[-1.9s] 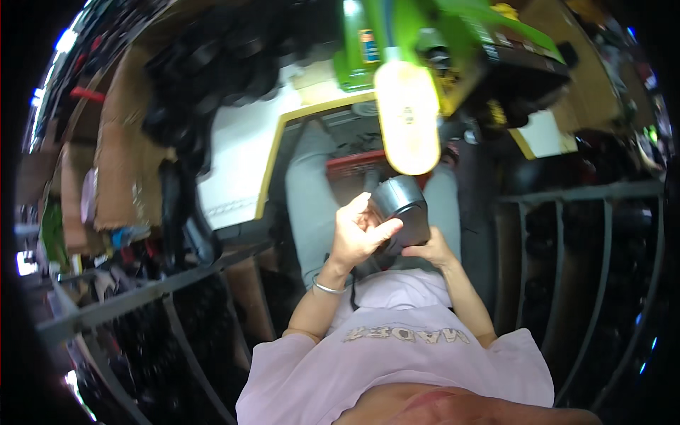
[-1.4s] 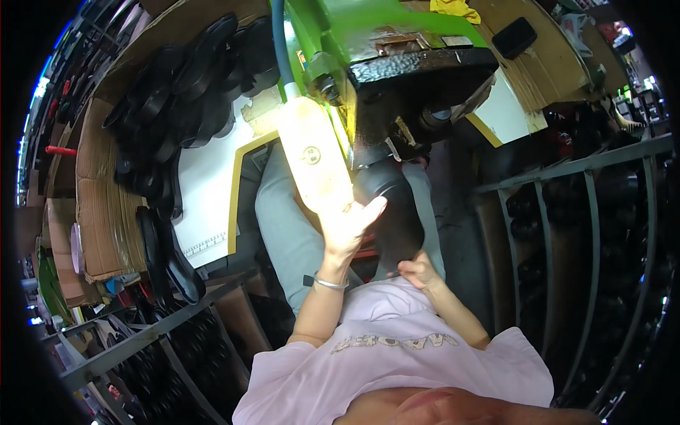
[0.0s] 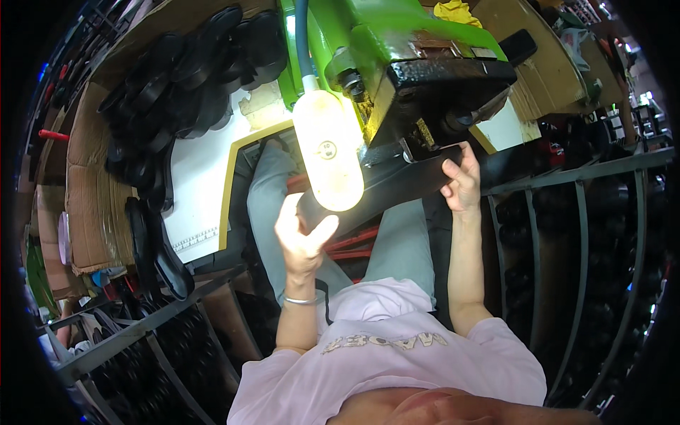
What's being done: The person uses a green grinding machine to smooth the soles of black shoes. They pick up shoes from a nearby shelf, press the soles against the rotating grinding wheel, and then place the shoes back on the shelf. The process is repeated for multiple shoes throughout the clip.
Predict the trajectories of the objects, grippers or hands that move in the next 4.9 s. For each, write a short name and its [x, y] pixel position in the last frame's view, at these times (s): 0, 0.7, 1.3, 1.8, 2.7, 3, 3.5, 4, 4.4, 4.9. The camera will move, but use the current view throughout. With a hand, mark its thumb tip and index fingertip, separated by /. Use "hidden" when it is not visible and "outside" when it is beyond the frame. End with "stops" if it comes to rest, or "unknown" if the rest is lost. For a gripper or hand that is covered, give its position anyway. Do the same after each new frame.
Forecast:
black shoe sole: [382, 186] [351, 207] [360, 202] [350, 209] [362, 203] [352, 212] [380, 211] [409, 192] [419, 171] [407, 181]
left hand: [337, 217]/[314, 195] [324, 245]/[314, 235] [345, 200]/[337, 191] [341, 214]/[336, 214] [370, 190]/[359, 187] [347, 205]/[341, 202] [375, 197]/[369, 191] [370, 195]/[357, 180] [375, 193]/[366, 180] [364, 198]/[356, 183]
right hand: [444, 161]/[451, 144] [383, 187]/[396, 164] [404, 177]/[415, 163] [368, 191]/[379, 172] [398, 190]/[402, 175] [367, 198]/[375, 181] [387, 259]/[379, 235] [463, 187]/[465, 167] [483, 156]/[488, 128] [470, 129]/[470, 103]

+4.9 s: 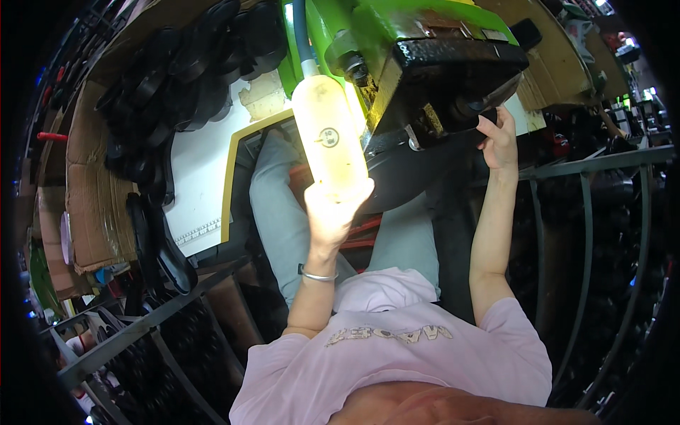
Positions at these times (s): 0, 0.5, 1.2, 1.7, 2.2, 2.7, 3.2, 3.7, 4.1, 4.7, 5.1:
black shoe sole: [412, 170] [388, 177] [399, 173] [375, 179] [372, 173] [362, 183] [353, 187] [345, 202] [401, 201] [442, 47] [427, 42]
left hand: [368, 188]/[360, 172] [326, 201]/[317, 182] [370, 179]/[347, 167] [341, 202]/[307, 198] [375, 191]/[348, 176] [349, 189]/[316, 176] [334, 201]/[302, 187] [324, 224]/[306, 222] [337, 247]/[324, 237] [170, 286]/[144, 266] [152, 295]/[138, 282]
right hand: [476, 118]/[475, 92] [447, 148]/[455, 106] [452, 140]/[460, 103] [432, 156]/[442, 118] [419, 173]/[437, 132] [400, 179]/[415, 143] [385, 190]/[401, 156] [355, 203]/[384, 158] [406, 222]/[417, 171] [460, 87]/[454, 70] [445, 141]/[445, 120]

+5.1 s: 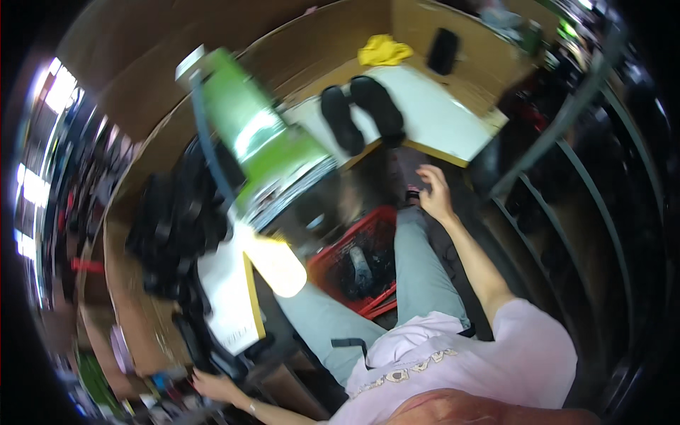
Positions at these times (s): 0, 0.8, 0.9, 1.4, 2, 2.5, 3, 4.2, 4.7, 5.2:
black shoe sole: [195, 345] [260, 358] [327, 321] [391, 263] [406, 245] [375, 246] [394, 229] [366, 251] [366, 249] [353, 267]
left hand: [208, 379]/[193, 369] [268, 370]/[250, 353] [317, 352]/[306, 327] [388, 267]/[369, 268] [378, 268]/[363, 253] [343, 287]/[321, 266] [371, 266]/[350, 248] [333, 281]/[316, 273] [343, 282]/[320, 270] [317, 293]/[302, 281]
right hand: [428, 190]/[420, 171] [383, 289]/[377, 240] [379, 298]/[371, 250] [406, 306]/[398, 286] [454, 249]/[449, 226] [426, 206]/[429, 184] [439, 179]/[437, 158] [412, 208]/[418, 194] [414, 205]/[419, 190] [397, 224]/[404, 205]

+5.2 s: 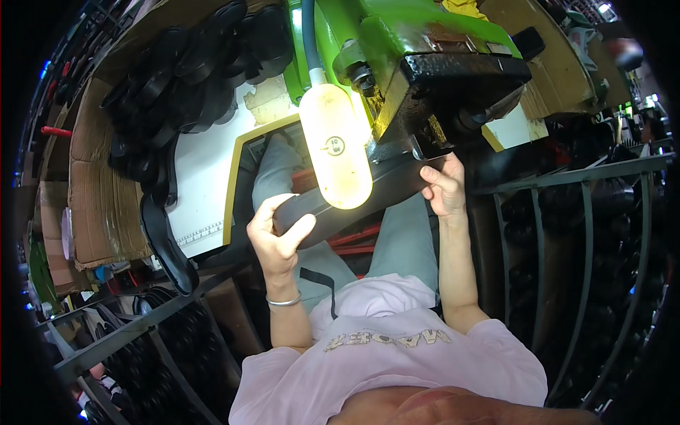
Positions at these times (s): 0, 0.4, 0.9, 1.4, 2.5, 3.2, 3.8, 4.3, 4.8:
black shoe sole: [359, 199] [351, 202] [374, 191] [360, 193] [369, 192] [389, 193] [429, 181] [406, 181] [385, 177]
left hand: [310, 217]/[294, 198] [316, 241]/[304, 224] [347, 192]/[366, 175] [345, 190]/[338, 180] [380, 180]/[362, 183] [384, 180]/[375, 178] [394, 189]/[384, 172] [349, 200]/[337, 178] [323, 208]/[310, 199]
right hand: [421, 169]/[433, 153] [392, 181]/[407, 159] [423, 163]/[432, 150] [401, 178]/[414, 161] [405, 178]/[418, 163] [373, 244]/[373, 210] [485, 171]/[484, 155] [469, 147]/[475, 122] [439, 177]/[460, 135]

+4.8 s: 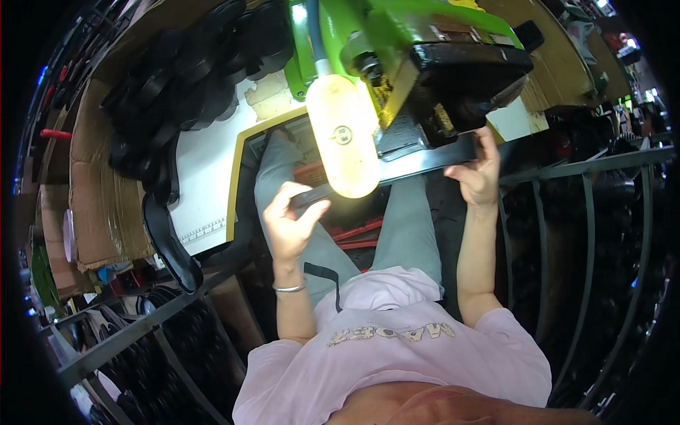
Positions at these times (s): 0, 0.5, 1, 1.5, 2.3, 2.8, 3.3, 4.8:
black shoe sole: [388, 170] [434, 153] [396, 170] [393, 169] [353, 190] [347, 196] [352, 198] [353, 203]
left hand: [326, 202]/[314, 193] [393, 172]/[367, 161] [335, 194]/[317, 174] [361, 197]/[339, 177] [321, 196]/[300, 185] [316, 210]/[297, 203] [368, 206]/[345, 185] [359, 219]/[337, 197]
right hand: [442, 170]/[462, 127] [501, 139]/[508, 111] [456, 148]/[463, 111] [439, 163]/[451, 124] [392, 182]/[410, 149] [379, 192]/[401, 152] [385, 199]/[411, 158] [382, 216]/[392, 175]

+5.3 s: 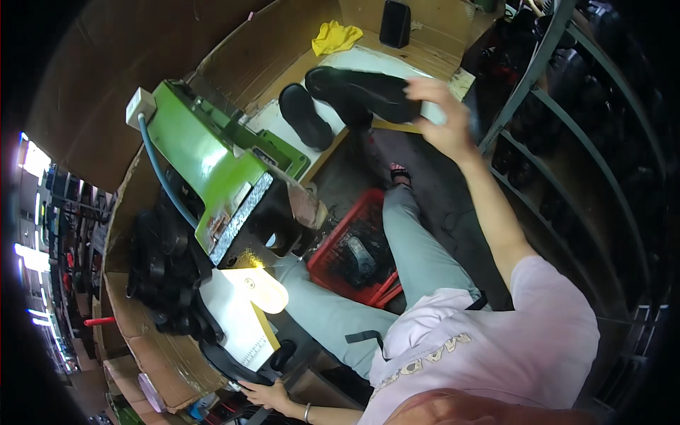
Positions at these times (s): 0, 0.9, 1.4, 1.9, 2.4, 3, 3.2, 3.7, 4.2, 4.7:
black shoe sole: [234, 368] [356, 265] [369, 268] [355, 232] [341, 239] [311, 277] [312, 276] [305, 292] [313, 272] [299, 305]
left hand: [276, 385]/[237, 381] [362, 270]/[345, 254] [363, 266]/[349, 259] [353, 262]/[331, 252] [351, 278]/[322, 265] [319, 303]/[291, 291] [316, 307]/[290, 293] [304, 318]/[282, 303] [312, 295]/[289, 283] [284, 330]/[276, 314]
right hand: [413, 119]/[408, 99] [400, 277]/[392, 264] [421, 276]/[413, 266] [406, 157]/[403, 131] [399, 155]/[398, 129] [374, 191]/[372, 163] [375, 193]/[373, 168] [363, 208]/[358, 185] [380, 182]/[378, 164] [353, 233]/[350, 208]

